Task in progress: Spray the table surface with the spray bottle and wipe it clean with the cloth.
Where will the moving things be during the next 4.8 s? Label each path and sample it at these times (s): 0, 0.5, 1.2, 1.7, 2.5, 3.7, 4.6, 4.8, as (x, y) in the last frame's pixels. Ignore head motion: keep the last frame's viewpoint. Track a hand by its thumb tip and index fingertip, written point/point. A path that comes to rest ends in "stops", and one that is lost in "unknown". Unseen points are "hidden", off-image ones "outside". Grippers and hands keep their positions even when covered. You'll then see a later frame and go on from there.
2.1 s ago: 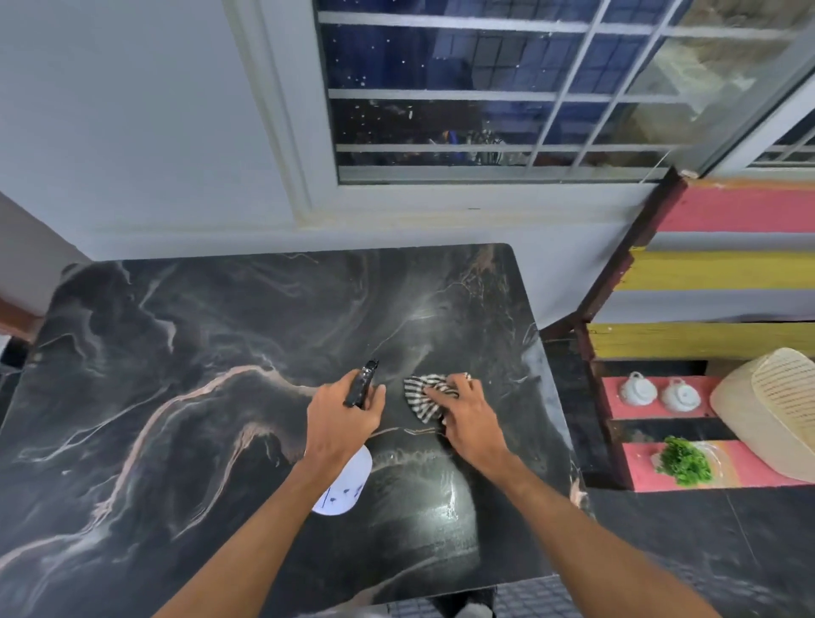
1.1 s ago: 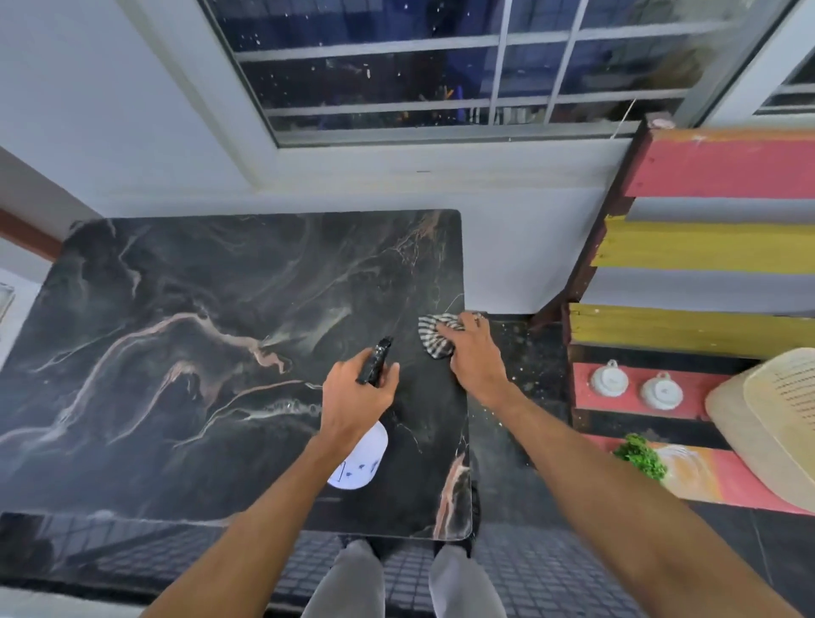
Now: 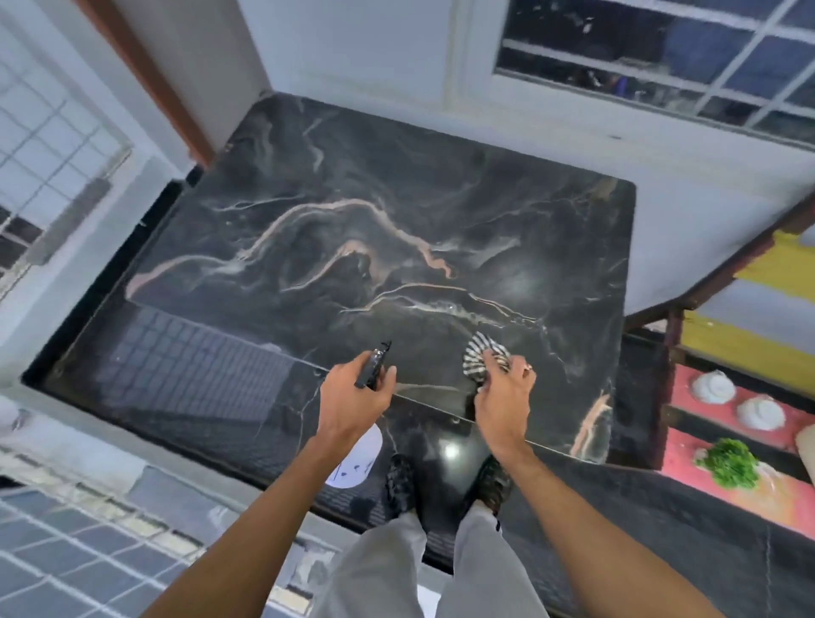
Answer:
white spray bottle with black nozzle: (357, 433) (291, 451) (216, 426) (110, 363) (138, 249) (122, 188) (201, 273) (257, 271)
black and white striped cloth: (484, 357) (334, 364) (241, 337) (123, 283) (241, 181) (225, 131) (300, 237) (348, 228)
left hand: (391, 367)/(379, 384) (309, 375)/(301, 395) (212, 357)/(206, 379) (113, 306)/(101, 322) (164, 198)/(150, 209) (156, 150)/(140, 157) (233, 221)/(217, 234) (292, 222)/(282, 230)
right hand: (493, 394)/(486, 356) (371, 374)/(331, 355) (275, 336)/(235, 331) (160, 286)/(122, 281) (263, 198)/(243, 177) (241, 143)/(226, 127) (321, 256)/(301, 231) (363, 253)/(350, 223)

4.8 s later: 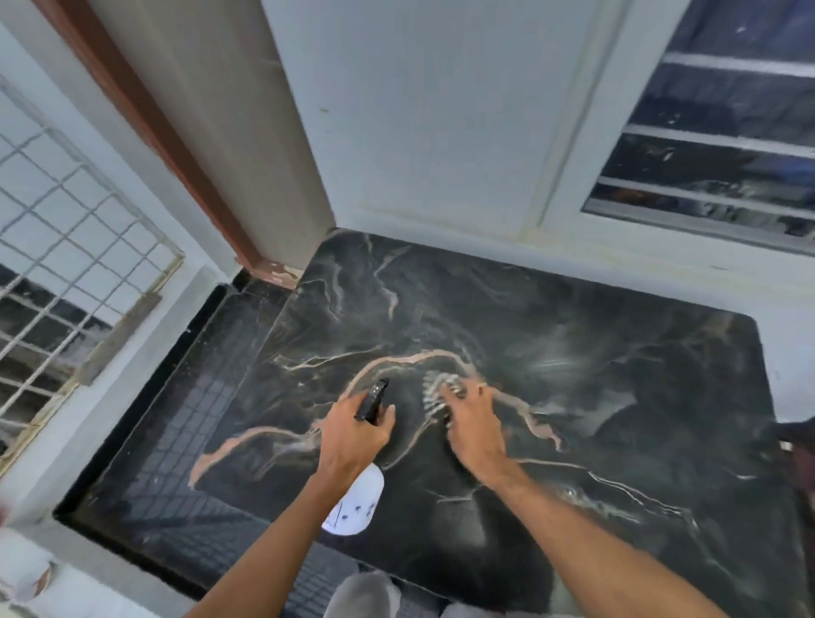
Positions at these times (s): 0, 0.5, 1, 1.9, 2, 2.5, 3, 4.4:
white spray bottle with black nozzle: (357, 477) (356, 401) (328, 346) (313, 422) (331, 441) (330, 578) (341, 576) (528, 386)
black and white striped cloth: (442, 391) (435, 332) (397, 249) (410, 348) (386, 402) (416, 417) (461, 446) (602, 302)
left hand: (393, 407)/(381, 419) (384, 344)/(373, 359) (355, 297)/(343, 309) (336, 359)/(325, 376) (355, 375)/(342, 393) (342, 482)/(336, 507) (359, 484)/(351, 506) (548, 331)/(539, 346)
right hand: (461, 421)/(443, 385) (456, 350)/(439, 325) (407, 269)/(401, 244) (427, 376)/(410, 340) (415, 419)/(385, 389) (444, 441)/(417, 415) (483, 475)/(460, 436) (619, 329)/(604, 296)

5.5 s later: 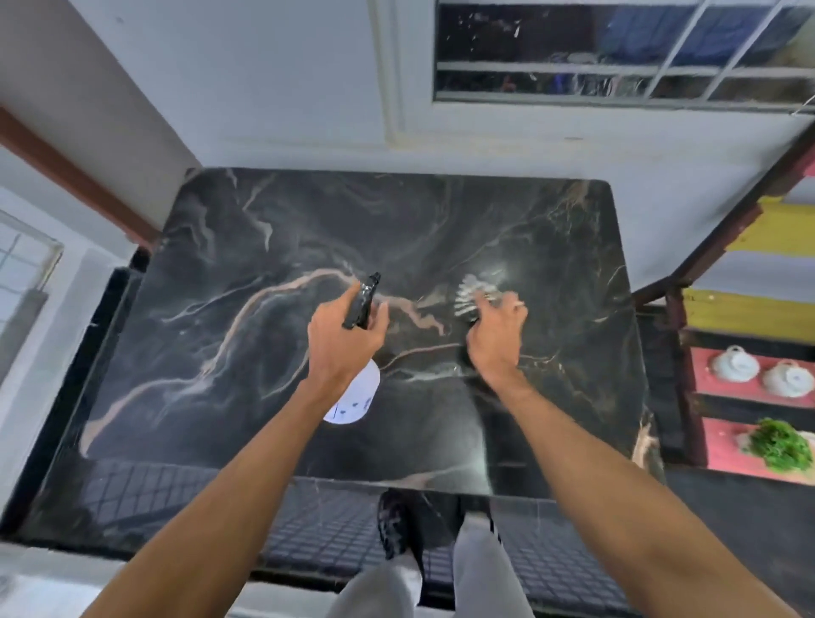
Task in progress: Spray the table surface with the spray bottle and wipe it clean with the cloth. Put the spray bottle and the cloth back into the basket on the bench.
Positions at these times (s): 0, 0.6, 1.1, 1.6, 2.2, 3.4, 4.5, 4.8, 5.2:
white spray bottle with black nozzle: (354, 370) (332, 455) (447, 498) (578, 484) (552, 348) (566, 314) outside outside outside
black and white striped cloth: (475, 296) (395, 446) (570, 461) (621, 398) (586, 304) (635, 352) outside outside outside
left hand: (381, 305)/(368, 323) (365, 385)/(350, 406) (483, 427)/(472, 449) (611, 410)/(607, 431) (582, 287)/(575, 303) (612, 261)/(600, 273) outside outside outside
right hand: (488, 335)/(476, 300) (424, 478)/(397, 436) (598, 512)/(581, 458) (653, 440)/(629, 397) (616, 334)/(595, 297) (664, 387)/(646, 346) outside outside outside

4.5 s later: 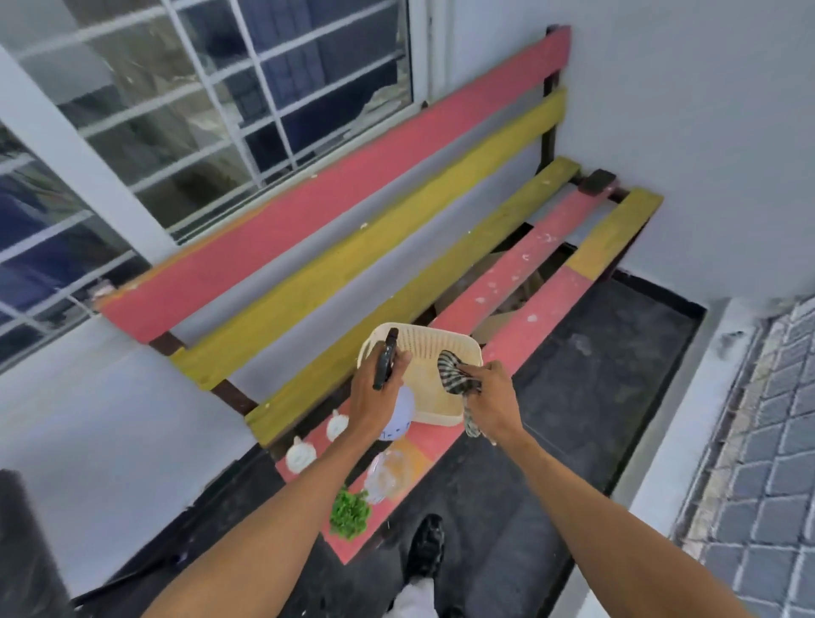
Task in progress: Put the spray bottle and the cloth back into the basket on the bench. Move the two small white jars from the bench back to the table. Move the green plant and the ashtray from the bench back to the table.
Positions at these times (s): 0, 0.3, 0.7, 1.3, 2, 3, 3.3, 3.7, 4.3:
white spray bottle with black nozzle: (393, 398) (398, 358) (401, 374) (389, 378) stops
black and white striped cloth: (457, 376) (439, 360) (439, 369) (441, 378) stops
small white jar: (301, 455) (301, 455) (301, 455) (301, 455) (305, 451) outside outside outside outside
small white jar: (337, 427) (337, 427) (337, 427) (337, 427) (341, 426) outside outside outside outside
left hand: (408, 350)/(403, 357) (413, 329)/(407, 335) (407, 375)/(402, 356) (330, 405)/(325, 380) (321, 460)/(296, 443) outside outside outside outside
right hand: (477, 393)/(462, 367) (453, 374)/(442, 353) (440, 394)/(434, 382) (401, 406)/(393, 395) (338, 445)/(342, 413) outside outside outside outside

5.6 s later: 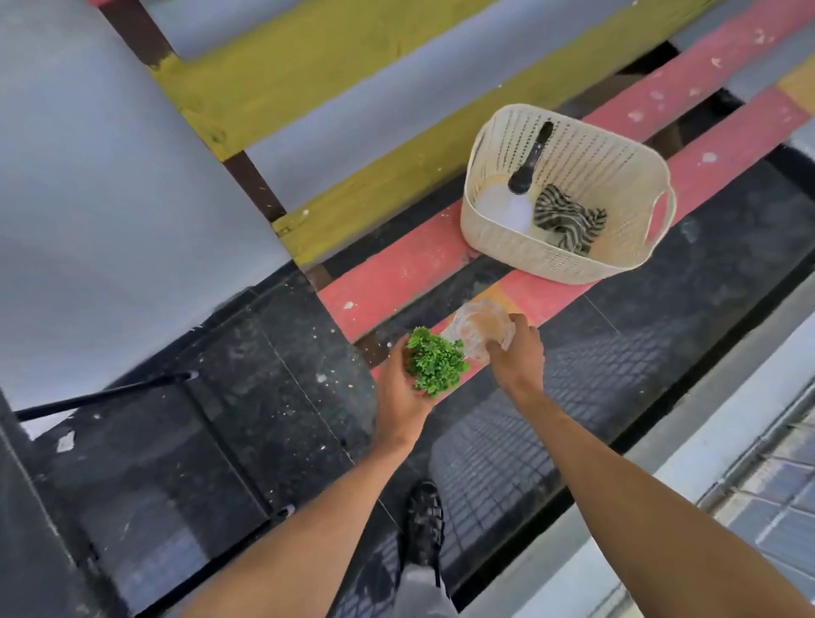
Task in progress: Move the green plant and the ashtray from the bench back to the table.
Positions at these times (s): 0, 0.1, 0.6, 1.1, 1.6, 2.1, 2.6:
small green potted plant: (434, 362) (435, 357) (288, 380) outside outside outside outside
clear glass ashtray: (481, 327) (481, 329) (420, 360) outside outside outside outside
left hand: (464, 382)/(424, 336) (461, 380)/(428, 342) (314, 404)/(283, 363) outside outside outside outside
right hand: (493, 342)/(507, 321) (501, 342)/(507, 324) (455, 374)/(448, 352) outside outside outside outside

